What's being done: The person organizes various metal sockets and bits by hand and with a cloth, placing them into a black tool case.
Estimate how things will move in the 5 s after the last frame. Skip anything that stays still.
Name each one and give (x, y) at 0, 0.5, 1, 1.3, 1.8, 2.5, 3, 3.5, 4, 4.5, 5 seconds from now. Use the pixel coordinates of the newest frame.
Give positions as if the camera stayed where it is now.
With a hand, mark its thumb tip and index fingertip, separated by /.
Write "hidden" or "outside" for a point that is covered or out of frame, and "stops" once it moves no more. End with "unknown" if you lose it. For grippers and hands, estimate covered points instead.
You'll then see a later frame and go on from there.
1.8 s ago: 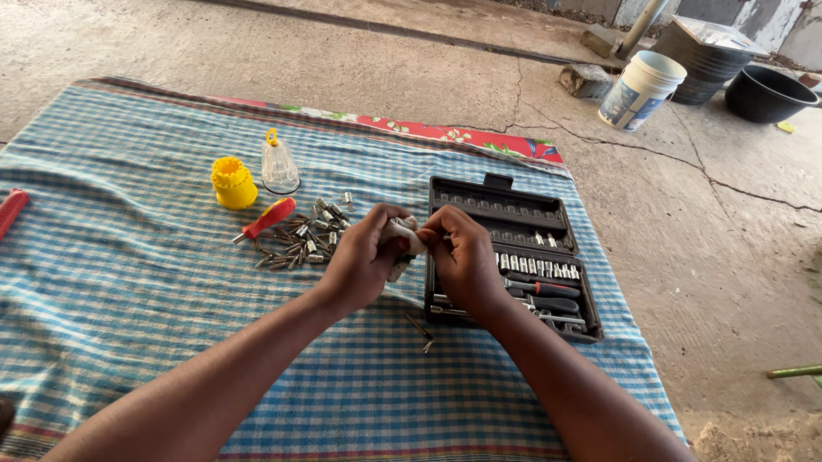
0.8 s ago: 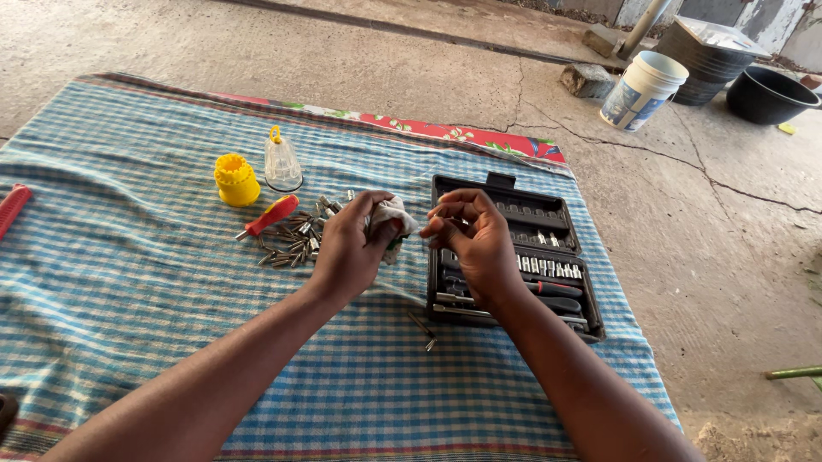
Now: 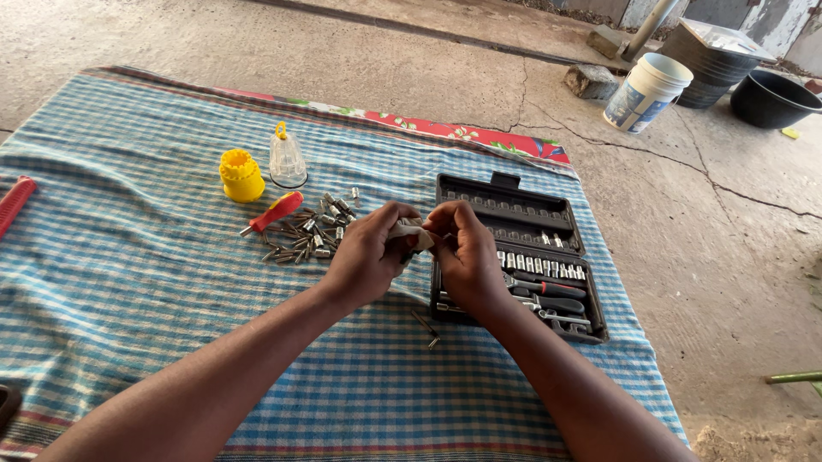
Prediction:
left hand: (416, 243)/(418, 220) (418, 237)/(419, 214) (416, 236)/(418, 217) (411, 230)/(413, 213) (413, 232)/(414, 214) (412, 230)/(410, 211) (412, 234)/(414, 213) (412, 236)/(417, 217) (410, 230)/(410, 212) (412, 234)/(414, 218) (404, 224)/(407, 209)
right hand: (429, 236)/(430, 222) (431, 226)/(434, 218) (430, 229)/(432, 247) (423, 235)/(424, 235) (423, 235)/(423, 230) (423, 235)/(422, 229) (427, 235)/(427, 237) (428, 223)/(430, 246) (424, 234)/(423, 233) (425, 229)/(420, 241) (421, 243)/(428, 240)

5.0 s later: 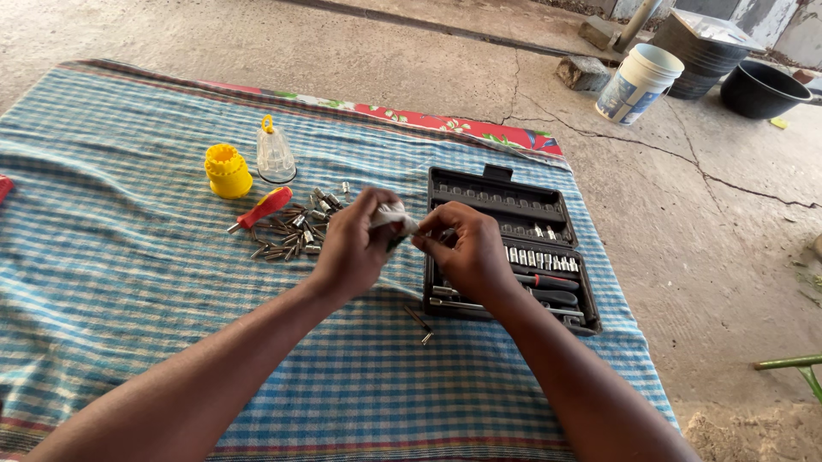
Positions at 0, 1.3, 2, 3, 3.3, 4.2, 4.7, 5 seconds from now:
white and green cloth rag: (392, 222) (401, 226) (400, 225) (405, 233) (407, 234) (406, 234) (406, 233) (398, 224)
chrome socket bit: (415, 232) hidden hidden (553, 206) (566, 222) (561, 228) (560, 228) (556, 236)
left hand: (397, 219)/(399, 204) (413, 229)/(409, 202) (407, 229)/(404, 208) (412, 235)/(407, 219) (415, 237)/(410, 218) (414, 236)/(410, 218) (413, 236)/(410, 218) (408, 228)/(403, 209)
right hand: (414, 239)/(421, 236) (423, 229)/(419, 220) (420, 229)/(416, 234) (548, 202)/(550, 193) (566, 215)/(571, 208) (560, 230)/(577, 223) (563, 231)/(577, 220) (564, 213)/(578, 210)

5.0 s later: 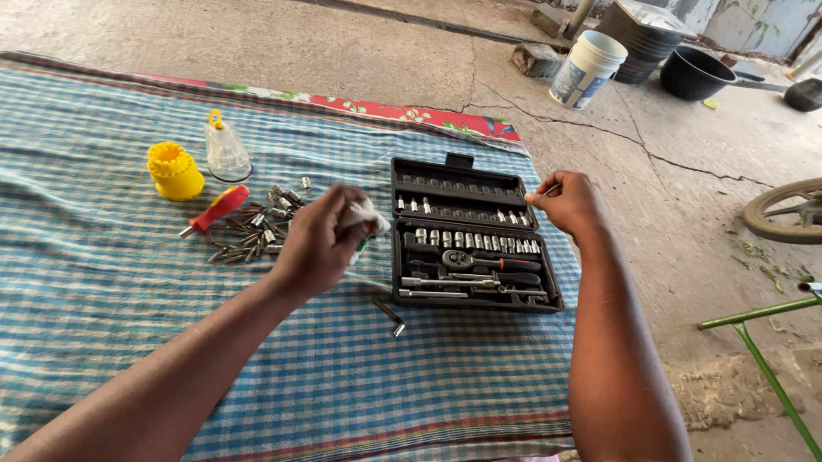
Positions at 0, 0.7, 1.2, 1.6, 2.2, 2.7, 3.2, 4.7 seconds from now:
white and green cloth rag: (362, 219) (281, 171) (286, 175) (292, 175) (349, 213) (327, 195) (334, 206) (382, 239)
chrome socket bit: hidden (322, 264) (312, 263) (361, 215) (376, 214) (348, 245) hidden hidden
thin metal screwdriver bit: hidden (348, 247) (347, 247) (346, 246) hidden hidden (392, 195) (400, 238)
left hand: (372, 223)/(366, 203) (274, 157)/(274, 143) (281, 157)/(281, 150) (286, 162)/(283, 152) (361, 221)/(353, 187) (340, 197)/(328, 178) (348, 209)/(335, 186) (385, 244)/(390, 223)
right hand: (528, 201)/(540, 197) (343, 237)/(335, 240) (315, 270)/(306, 261) (375, 214)/(368, 208) (381, 220)/(379, 214) (349, 257)/(356, 245) (409, 217)/(396, 199) (407, 247)/(405, 243)

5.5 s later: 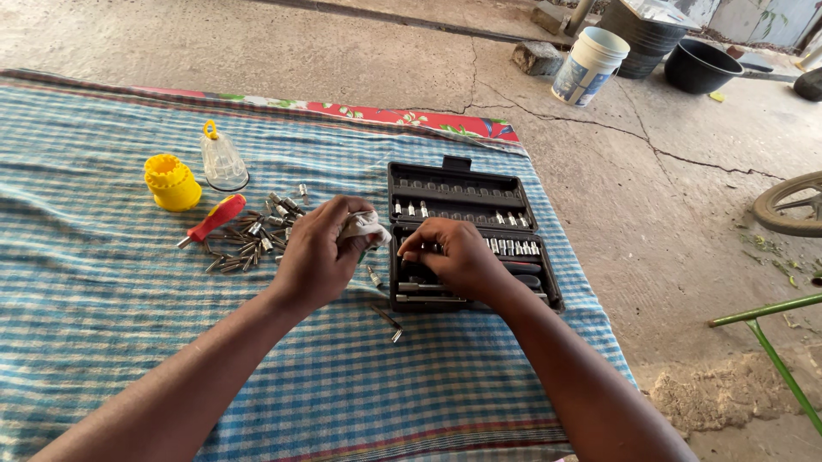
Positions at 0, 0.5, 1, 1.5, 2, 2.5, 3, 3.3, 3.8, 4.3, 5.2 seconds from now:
thin metal screwdriver bit: (402, 258) (404, 243) (404, 249) (404, 256) (402, 258) (417, 259) (474, 259) (507, 268) (510, 262) (497, 266) (443, 247)
left hand: (372, 231)/(370, 210) (374, 230)/(373, 212) (373, 233)/(373, 213) (374, 232)/(373, 213) (374, 233)/(373, 213) (372, 233)/(373, 212) (374, 234)/(373, 214) (372, 236)/(373, 216) (380, 245)/(379, 222) (382, 246)/(380, 224) (374, 244)/(380, 223)
right hand: (411, 258)/(404, 252) (414, 243)/(409, 239) (412, 255)/(404, 247) (406, 257)/(407, 249) (402, 258)/(405, 249) (418, 253)/(424, 244) (473, 253)/(481, 245) (503, 260)/(511, 250) (508, 255)/(514, 240) (497, 255)/(502, 241) (450, 247)/(459, 234)

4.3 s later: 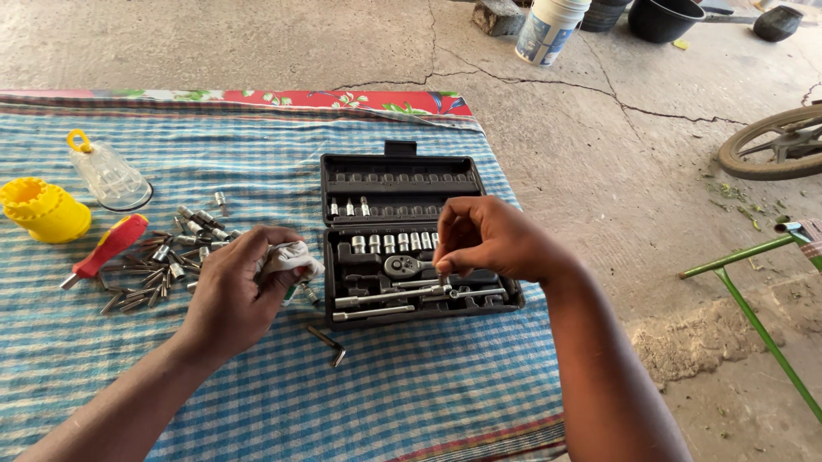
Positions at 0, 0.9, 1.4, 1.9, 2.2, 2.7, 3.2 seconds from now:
white and green cloth rag: (290, 262) (293, 264) (291, 264) (290, 264) (266, 242) (220, 219) (147, 199)
chrome socket bit: (310, 294) (310, 294) (310, 294) (310, 294) (310, 294) (310, 289) (307, 250)
thin metal screwdriver bit: (442, 276) (378, 259) (361, 263) (378, 257) (375, 251) hidden hidden
left hand: (305, 267)/(299, 242) (296, 266)/(300, 240) (298, 268)/(299, 239) (301, 268)/(299, 241) (282, 246)/(271, 219) (218, 208)/(214, 191) (108, 171)/(140, 171)
right hand: (442, 263)/(446, 246) (388, 259)/(395, 242) (367, 262)/(383, 250) (377, 254)/(389, 250) (380, 252)/(384, 246) (297, 307)/(301, 294) (293, 260)/(286, 256)

